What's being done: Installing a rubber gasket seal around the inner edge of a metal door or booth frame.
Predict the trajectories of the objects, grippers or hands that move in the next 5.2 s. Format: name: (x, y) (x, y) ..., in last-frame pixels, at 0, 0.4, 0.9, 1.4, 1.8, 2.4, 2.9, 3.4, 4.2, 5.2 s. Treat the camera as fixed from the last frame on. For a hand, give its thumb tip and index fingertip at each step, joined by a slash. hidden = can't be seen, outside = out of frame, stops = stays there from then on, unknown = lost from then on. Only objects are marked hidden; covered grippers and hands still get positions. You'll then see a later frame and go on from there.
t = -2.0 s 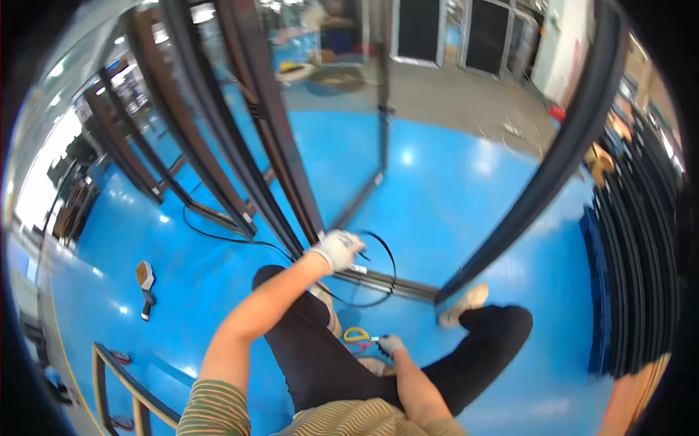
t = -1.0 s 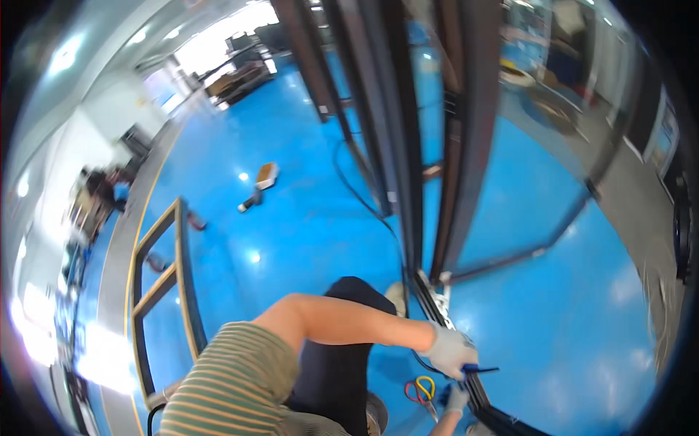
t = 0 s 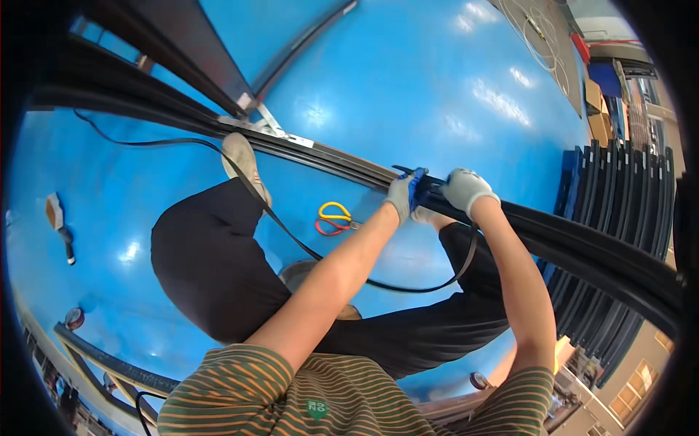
long black rubber gasket strip: (300, 244) (316, 226) (318, 237) (318, 240) (321, 237) (320, 238) (326, 240) stops
left hand: (436, 194)/(436, 201) (429, 184)/(427, 191) (433, 193)/(439, 203) (438, 191)/(442, 196) (442, 190)/(448, 193) (437, 193)/(443, 202) (435, 190)/(443, 202) (433, 189)/(439, 204) (434, 190)/(442, 202) (432, 191)/(438, 197)

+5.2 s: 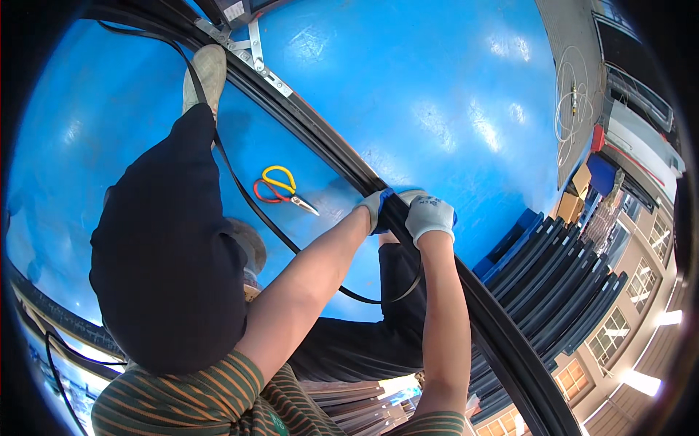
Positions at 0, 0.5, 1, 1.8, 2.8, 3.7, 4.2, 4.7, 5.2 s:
long black rubber gasket strip: (268, 223) (262, 220) (261, 219) (249, 198) (293, 163) (240, 194) (256, 190) (266, 199) (256, 212)
scissors with yellow and red handles: (283, 191) (283, 191) (283, 191) (283, 191) (275, 190) (299, 211) (310, 220) (314, 247) (323, 288)
left hand: (394, 192)/(397, 200) (398, 199)/(402, 207) (393, 197)/(399, 206) (331, 174)/(337, 185) (412, 217)/(424, 218) (390, 213)/(405, 214) (396, 215)/(404, 216) (418, 219)/(420, 216) (424, 219)/(424, 218)
right hand: (418, 211)/(418, 215) (406, 206)/(411, 210) (408, 203)/(416, 206) (288, 206)/(298, 192) (293, 205)/(282, 204) (270, 216)/(289, 227) (275, 216)/(294, 229) (284, 228)/(291, 233) (308, 291)/(311, 283)

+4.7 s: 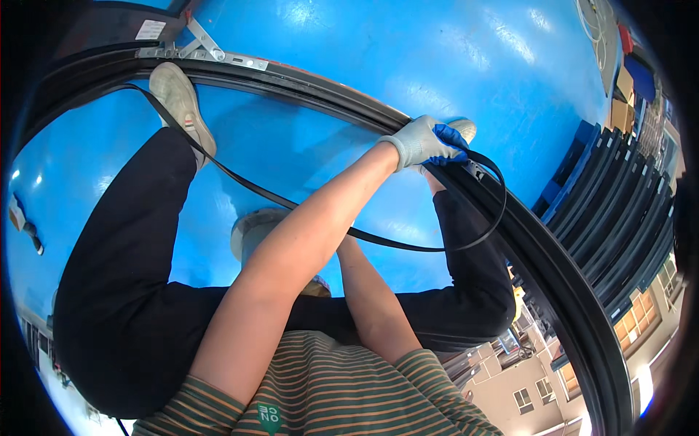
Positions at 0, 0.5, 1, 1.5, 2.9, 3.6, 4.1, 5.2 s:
long black rubber gasket strip: (268, 195) (256, 221) (256, 206) (280, 171) (271, 159) (263, 160) (268, 166) (249, 185)
scissors with yellow and red handles: (358, 211) (373, 259) (402, 298) (426, 215) (425, 206) stops
left hand: (461, 157)/(462, 153) (467, 155)/(467, 153) (459, 147)/(451, 148) (442, 145)/(439, 147) (444, 135)/(436, 138) (443, 139)/(441, 139) (448, 143)/(447, 142) (442, 146)/(443, 142)
right hand: (325, 197)/(335, 199) (358, 268)/(360, 256) (381, 324)/(392, 292) (412, 215)/(424, 217) (410, 207)/(427, 212) (418, 209)/(426, 216) (419, 207)/(432, 216) (416, 207)/(427, 216)

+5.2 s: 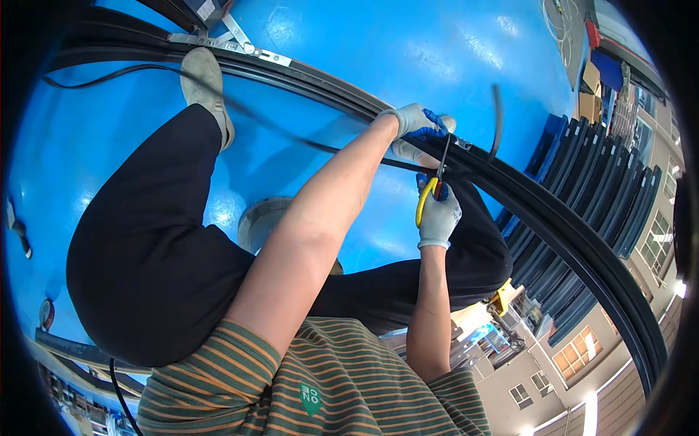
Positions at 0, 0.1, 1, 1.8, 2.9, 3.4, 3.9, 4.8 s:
scissors with yellow and red handles: (434, 183) (431, 190) (351, 226) (364, 214) (349, 229) stops
right hand: (423, 183)/(432, 192) (421, 188)/(430, 195) (342, 222)/(351, 216) (353, 223)/(363, 215) (339, 228)/(349, 216) stops

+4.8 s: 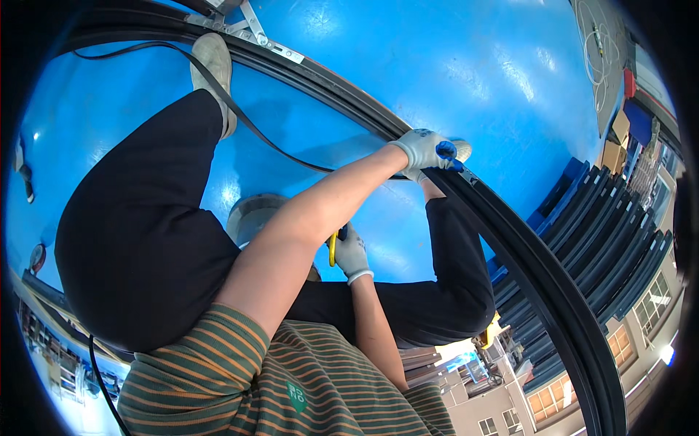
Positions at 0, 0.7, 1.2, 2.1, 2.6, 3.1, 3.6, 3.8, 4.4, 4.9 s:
scissors with yellow and red handles: (333, 243) (331, 236) (328, 235) (316, 238) (309, 235) (307, 233) (298, 233) (298, 233) (289, 230) (292, 228)
left hand: (451, 168)/(447, 160) (443, 163)/(443, 155) (439, 158)/(439, 154) (431, 160)/(431, 150) (421, 147)/(423, 141) (424, 153)/(427, 141) (423, 153)/(429, 143) (424, 152)/(430, 144) (420, 152)/(430, 141) (425, 147)/(432, 140)
right hand: (324, 235)/(336, 225) (323, 234)/(334, 223) (322, 235)/(331, 222) (316, 239)/(324, 225) (308, 232)/(319, 217) (307, 232)/(317, 217) (302, 233)/(312, 218) (301, 230)/(312, 213) (292, 234)/(302, 214) (296, 233)/(306, 213)

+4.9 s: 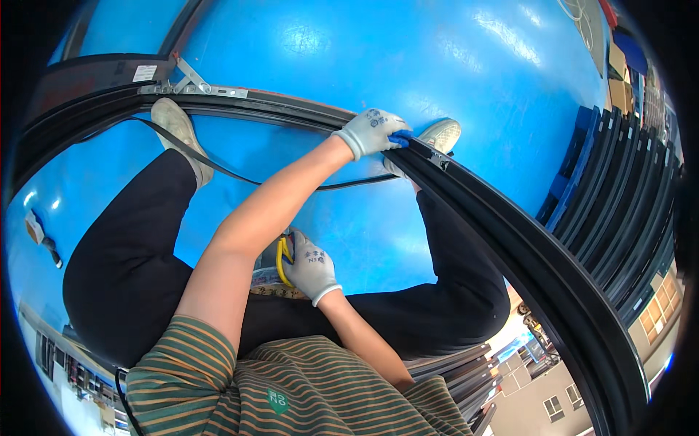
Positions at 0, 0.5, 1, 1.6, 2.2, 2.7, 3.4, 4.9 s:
long black rubber gasket strip: (235, 175) (235, 175) (235, 175) (235, 175) (235, 175) (235, 175) (82, 221) hidden
scissors with yellow and red handles: (284, 253) (283, 256) (276, 215) (293, 219) (274, 213) (279, 254) (263, 222) (128, 253)
left hand: (400, 140)/(407, 130) (392, 153)/(406, 136) (418, 186)/(411, 143) (417, 181)/(412, 142) (423, 178)/(422, 157) (350, 163)/(342, 139) (230, 177)/(229, 164) (45, 315)/(43, 305)
right hand: (289, 257)/(296, 235) (282, 255)/(293, 238) (281, 262)/(288, 242) (293, 258)/(301, 241) (282, 262)/(288, 244) (276, 247)/(288, 238) (272, 229)/(284, 217) (128, 272)/(129, 241)

